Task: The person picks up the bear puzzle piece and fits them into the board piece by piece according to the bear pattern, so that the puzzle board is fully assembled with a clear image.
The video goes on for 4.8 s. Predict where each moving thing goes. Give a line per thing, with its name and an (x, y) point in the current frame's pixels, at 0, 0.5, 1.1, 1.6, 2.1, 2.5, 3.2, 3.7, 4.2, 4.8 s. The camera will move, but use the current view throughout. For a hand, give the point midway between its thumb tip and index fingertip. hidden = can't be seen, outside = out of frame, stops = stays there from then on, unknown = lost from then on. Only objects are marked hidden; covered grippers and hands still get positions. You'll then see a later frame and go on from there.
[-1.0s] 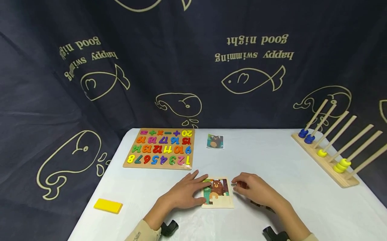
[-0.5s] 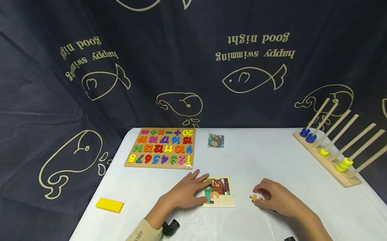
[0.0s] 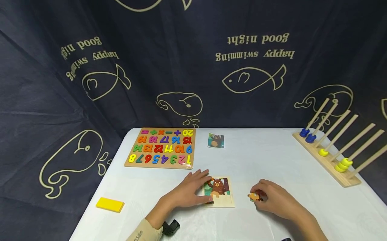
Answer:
brown and tan bear puzzle piece: (256, 197) (239, 196) (221, 196) (219, 197) stops
green and brown puzzle piece: (272, 204) (272, 204) (272, 204) (272, 204) (272, 204) (272, 204) (272, 204) (272, 204) (271, 203) (253, 195)
left hand: (213, 190) (214, 192) (215, 198) (214, 190) (214, 190) unknown
right hand: (255, 201) (238, 199) (220, 199) (223, 196) (222, 196) (222, 195) (227, 191) (260, 196) (266, 206) (251, 200)

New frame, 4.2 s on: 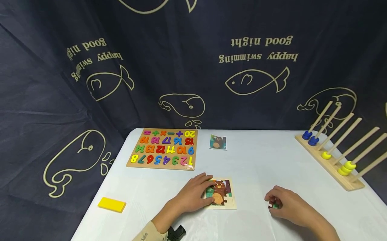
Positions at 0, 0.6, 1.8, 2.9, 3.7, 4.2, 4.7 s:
green and brown puzzle piece: (274, 205) (256, 197) (232, 199) stops
right hand: (269, 208) (253, 202) (232, 200) (228, 201) (229, 204) (228, 196) (229, 197)

